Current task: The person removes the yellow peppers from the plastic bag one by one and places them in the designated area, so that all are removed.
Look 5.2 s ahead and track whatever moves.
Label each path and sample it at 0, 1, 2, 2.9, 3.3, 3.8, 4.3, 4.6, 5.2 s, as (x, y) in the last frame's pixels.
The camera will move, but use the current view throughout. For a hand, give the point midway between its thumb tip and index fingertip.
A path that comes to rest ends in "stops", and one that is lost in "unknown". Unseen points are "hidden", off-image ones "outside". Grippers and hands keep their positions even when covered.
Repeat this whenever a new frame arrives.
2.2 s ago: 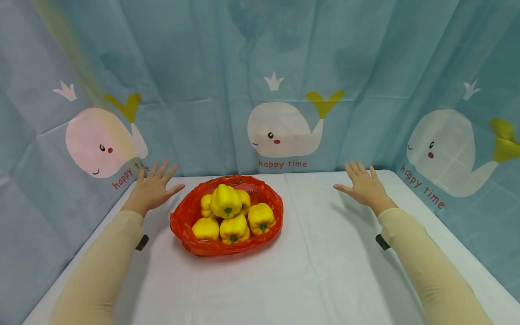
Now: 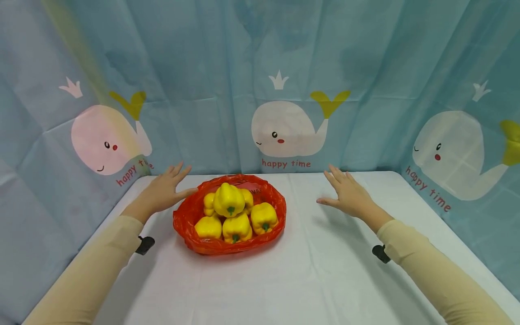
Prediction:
left hand: (186, 180) (185, 189) (177, 194) (180, 205) (177, 209) stops
right hand: (318, 188) (304, 194) (284, 200) (271, 199) (264, 203) (255, 203) (244, 199) (238, 198) (227, 194)

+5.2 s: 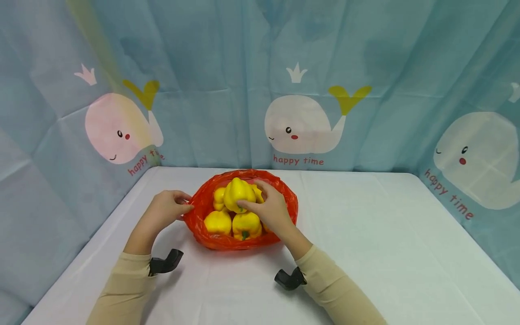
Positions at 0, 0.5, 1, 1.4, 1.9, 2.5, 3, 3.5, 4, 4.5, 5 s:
yellow bell pepper: (240, 195) (240, 195) (240, 195) (242, 192) (255, 187) (283, 181) (304, 178) (321, 178) (331, 184) (335, 190) (334, 193)
right hand: (238, 190) (236, 190) (234, 191) (237, 189) (253, 184) (281, 180) (305, 178) (322, 177) (330, 183) (334, 187) (334, 190)

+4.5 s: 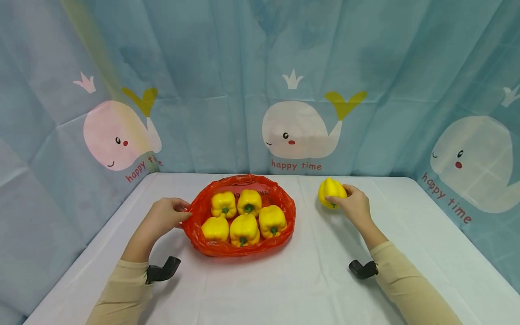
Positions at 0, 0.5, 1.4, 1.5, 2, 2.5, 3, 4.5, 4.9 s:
right hand: (332, 191) (332, 194) (327, 195) (327, 195) (329, 194) (323, 186) (299, 190) (267, 210) (264, 213)

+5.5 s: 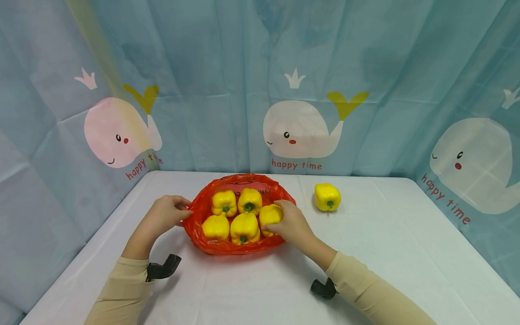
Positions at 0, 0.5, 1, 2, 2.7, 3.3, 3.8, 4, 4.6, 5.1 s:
yellow bell pepper: (271, 219) (271, 219) (271, 219) (273, 207) (286, 200) (305, 202) (320, 205) (325, 206) (344, 207) (354, 207)
right hand: (263, 216) (264, 218) (264, 217) (267, 202) (282, 196) (301, 198) (317, 201) (323, 202) (342, 202) (354, 202)

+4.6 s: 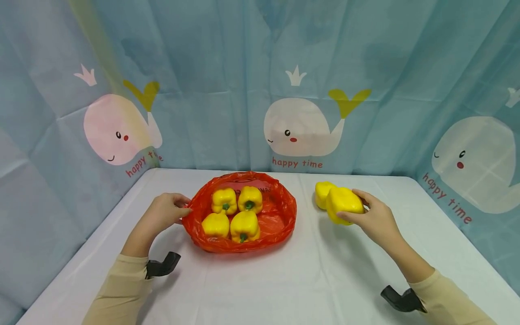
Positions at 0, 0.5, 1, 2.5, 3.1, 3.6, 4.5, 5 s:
yellow bell pepper: (344, 206) (355, 206) (363, 201) (364, 193) (360, 195) stops
right hand: (342, 201) (354, 201) (364, 196) (364, 188) (360, 190) (359, 189) (324, 183) (305, 189)

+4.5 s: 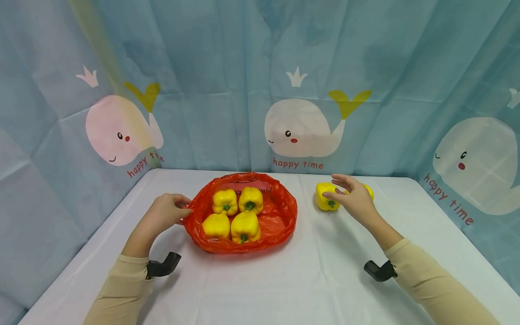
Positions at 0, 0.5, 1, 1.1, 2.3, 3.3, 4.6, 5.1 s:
yellow bell pepper: (245, 227) (245, 227) (245, 227) (245, 227) (245, 227) (245, 228) (252, 221) (264, 218)
right hand: (325, 184) (305, 190) (287, 196) (281, 198) (247, 219) (241, 225) (250, 215) (263, 213)

